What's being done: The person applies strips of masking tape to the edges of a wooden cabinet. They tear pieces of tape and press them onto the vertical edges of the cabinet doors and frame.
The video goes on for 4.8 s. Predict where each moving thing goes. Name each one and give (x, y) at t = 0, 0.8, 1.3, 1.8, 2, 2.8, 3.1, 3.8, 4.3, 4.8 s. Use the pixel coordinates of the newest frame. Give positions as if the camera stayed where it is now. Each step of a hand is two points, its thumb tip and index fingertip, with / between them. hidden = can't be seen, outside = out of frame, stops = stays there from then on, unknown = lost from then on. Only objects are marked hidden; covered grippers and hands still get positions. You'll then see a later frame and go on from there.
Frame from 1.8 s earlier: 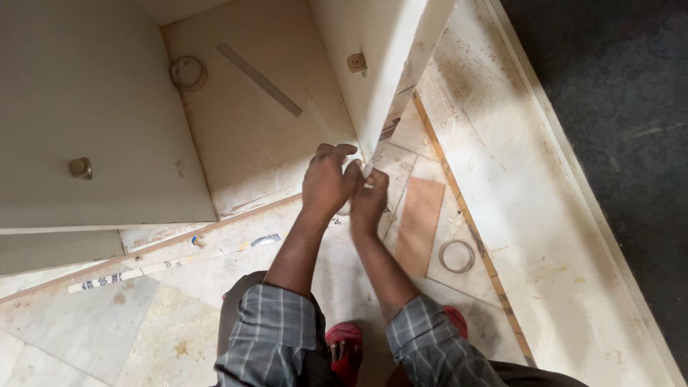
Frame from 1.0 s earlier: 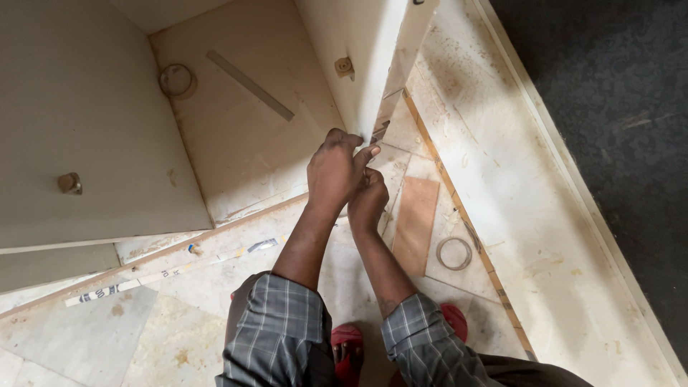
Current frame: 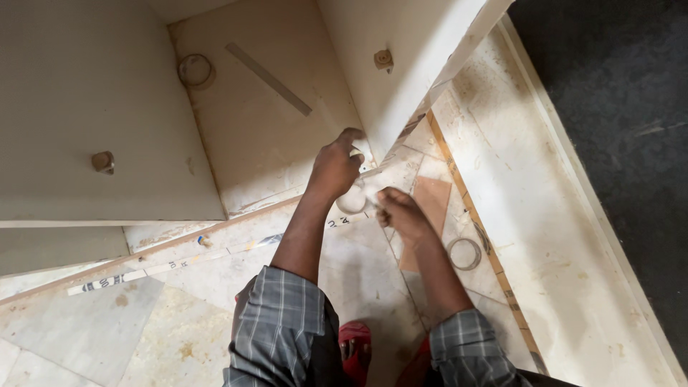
crumpled wad of masking tape: hidden (353, 161) (363, 167) (375, 172) (376, 176) (362, 172) (365, 169) (363, 170) stops
strip of masking tape: (371, 198) (360, 175) hidden hidden hidden hidden hidden hidden hidden hidden
strip of masking tape: hidden hidden hidden hidden hidden hidden hidden (372, 145) (355, 134) (348, 132)
left hand: (358, 157)/(359, 137) (357, 162)/(354, 153) (361, 155)/(354, 150) (376, 161)/(361, 182) (376, 165)/(363, 183) (370, 168)/(357, 171) (379, 165)/(372, 170) (353, 171)/(356, 145) (371, 173)/(357, 122) (366, 174)/(361, 126)
right hand: (378, 195)/(378, 204) (366, 172)/(362, 177) (363, 174)/(365, 159) (369, 175)/(375, 167) (369, 179)/(369, 165) (370, 179)/(368, 179) (375, 179)/(372, 179) (385, 160)/(380, 147) (365, 142)/(359, 130) (363, 134)/(357, 127)

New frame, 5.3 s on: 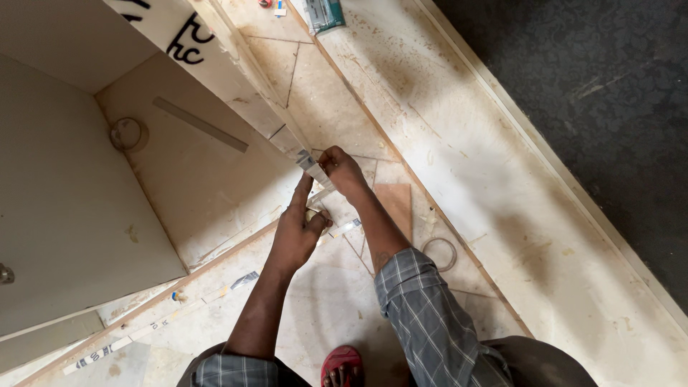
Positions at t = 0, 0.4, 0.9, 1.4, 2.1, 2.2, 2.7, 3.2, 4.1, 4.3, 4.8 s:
crumpled wad of masking tape: (311, 215) (306, 216) (300, 216) (303, 216) (294, 207) (294, 205) (285, 203) (293, 207) (305, 213) (309, 219) (305, 225)
strip of masking tape: (313, 168) (314, 170) (321, 175) (329, 182) (327, 206) (326, 203) (241, 231) (320, 217) hidden hidden hidden
left hand: (320, 219)/(306, 173) (315, 222)/(305, 177) (316, 214)/(306, 176) (316, 214)/(312, 182) (296, 211)/(300, 186) (298, 211)/(300, 187) (292, 213)/(287, 185) (284, 191)/(290, 192) (301, 206)/(306, 207) (303, 210)/(313, 210) (296, 212)/(289, 206)
right hand: (325, 165)/(321, 162) (322, 166)/(318, 162) (338, 169)/(335, 171) (340, 183)/(334, 173) (323, 226)/(327, 207) (319, 222)/(328, 200) (267, 240)/(269, 226) (331, 211)/(323, 212) (317, 213)/(317, 199) (320, 222)/(313, 210) (317, 221)/(311, 213)

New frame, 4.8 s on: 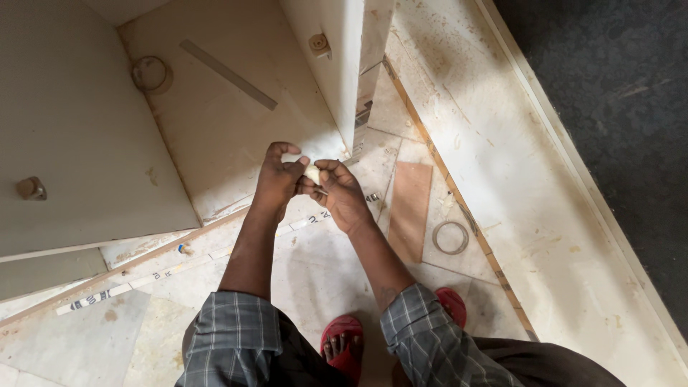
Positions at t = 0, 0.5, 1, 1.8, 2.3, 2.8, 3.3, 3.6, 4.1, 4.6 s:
crumpled wad of masking tape: (312, 173) (307, 176) (315, 176) (320, 165) (314, 160) (341, 157) hidden hidden hidden hidden
strip of masking tape: hidden hidden hidden hidden (347, 146) (345, 123) (343, 115) (341, 115) (348, 114) (367, 134)
left hand: (305, 157)/(298, 152) (303, 159)/(298, 162) (329, 186)/(319, 175) (331, 162)/(320, 168) (333, 157)/(320, 162) (347, 158)/(342, 129) (350, 144)/(351, 121) (350, 146)/(353, 123) stops
right hand: (324, 171)/(317, 163) (319, 176)/(313, 167) (325, 178)/(322, 162) (334, 168)/(329, 171) (374, 143)/(370, 141) (348, 130)/(341, 118) (345, 118)/(339, 112) (343, 119)/(339, 116) (345, 116)/(342, 114) (365, 140)/(364, 141)

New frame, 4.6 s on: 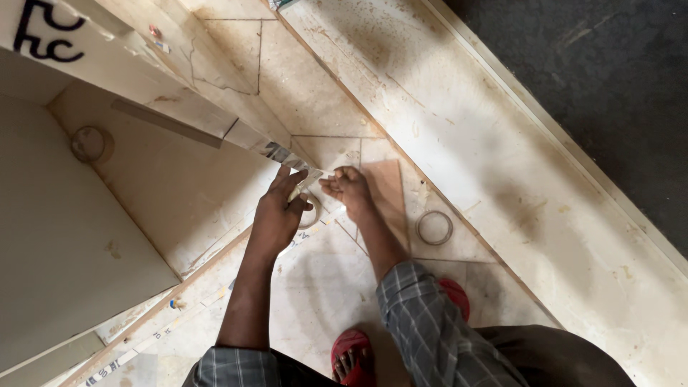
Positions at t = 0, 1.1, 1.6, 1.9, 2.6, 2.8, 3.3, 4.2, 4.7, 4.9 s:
crumpled wad of masking tape: hidden hidden hidden (246, 204) (246, 195) (249, 203) (255, 197) (271, 216) (279, 221) (283, 224)
strip of masking tape: (324, 173) hidden (252, 228) (241, 209) hidden hidden hidden hidden hidden hidden
left hand: (304, 196)/(305, 173) (280, 192)/(283, 169) (197, 191)/(213, 185) (214, 187)/(237, 185) (242, 195)/(244, 183) (235, 195)/(244, 188) (246, 198)/(248, 195) (274, 211)/(268, 214) (275, 219)/(280, 215) (286, 217)/(286, 218)
right hand: (335, 171)/(334, 172) (278, 224)/(277, 212) (274, 210)/(272, 214) (281, 192)/(283, 201) (265, 196)/(268, 204) (260, 201)/(259, 197) (249, 207)/(249, 184) (284, 208)/(276, 217) (318, 202)/(314, 204) (317, 195)/(309, 201)

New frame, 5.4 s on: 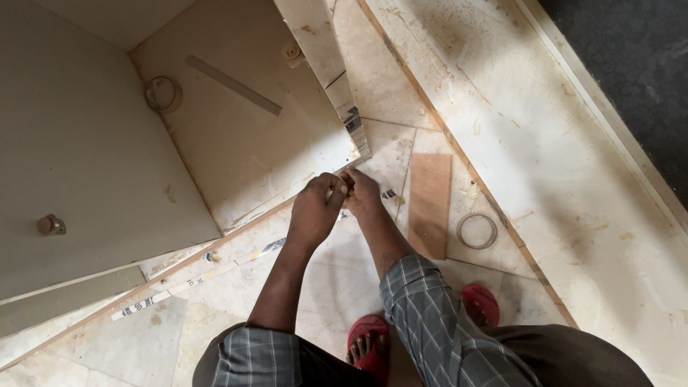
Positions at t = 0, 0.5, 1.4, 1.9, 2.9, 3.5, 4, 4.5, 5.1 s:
crumpled wad of masking tape: (331, 192) (328, 193) (332, 194) (338, 183) (350, 159) (311, 174) (308, 176) (308, 188) (308, 203)
strip of masking tape: (346, 169) (373, 164) (375, 148) (429, 91) (386, 142) hidden hidden hidden hidden
roll of masking tape: (341, 195) (341, 195) (341, 195) (341, 195) (341, 195) (341, 195) (340, 198) (340, 201) (323, 217)
left hand: (344, 187)/(339, 186) (342, 186)/(338, 186) (348, 188)/(343, 186) (353, 184)/(350, 165) (362, 157)/(361, 143) (297, 159)/(298, 159) (300, 167)/(306, 169) (306, 179)/(310, 180) (326, 188)/(326, 192)
right hand: (350, 164)/(346, 171) (389, 166)/(386, 166) (380, 140)/(378, 147) (455, 85)/(443, 87) (382, 146)/(373, 148) (326, 170)/(323, 163) (318, 171)/(316, 172) (354, 186)/(353, 180) (364, 178)/(360, 174)

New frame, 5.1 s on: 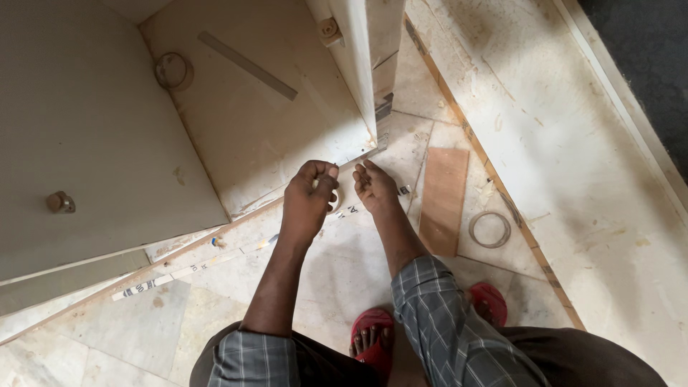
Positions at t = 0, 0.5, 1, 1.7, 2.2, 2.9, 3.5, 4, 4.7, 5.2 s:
crumpled wad of masking tape: (316, 184) (325, 185) (329, 187) (334, 189) (337, 191) (338, 187) (335, 179) (343, 181) (377, 173) (490, 129)
strip of masking tape: hidden (355, 161) (354, 161) (352, 163) (354, 161) (356, 166) (366, 161) (373, 155) (428, 107) (520, 124)
left hand: (335, 169)/(335, 174) (345, 173)/(343, 175) (348, 178)/(345, 178) (352, 181)/(348, 179) (356, 184)/(351, 179) (355, 184)/(351, 170) (351, 178)/(348, 167) (357, 181)/(358, 175) (387, 177)/(389, 162) (511, 151)/(503, 105)
right hand: (368, 164)/(364, 160) (359, 160)/(355, 162) (355, 158)/(352, 163) (358, 159)/(356, 162) (360, 157)/(356, 162) (362, 158)/(361, 166) (389, 153)/(372, 167) (381, 149)/(378, 153) (464, 93)/(447, 96) (531, 119)/(520, 119)

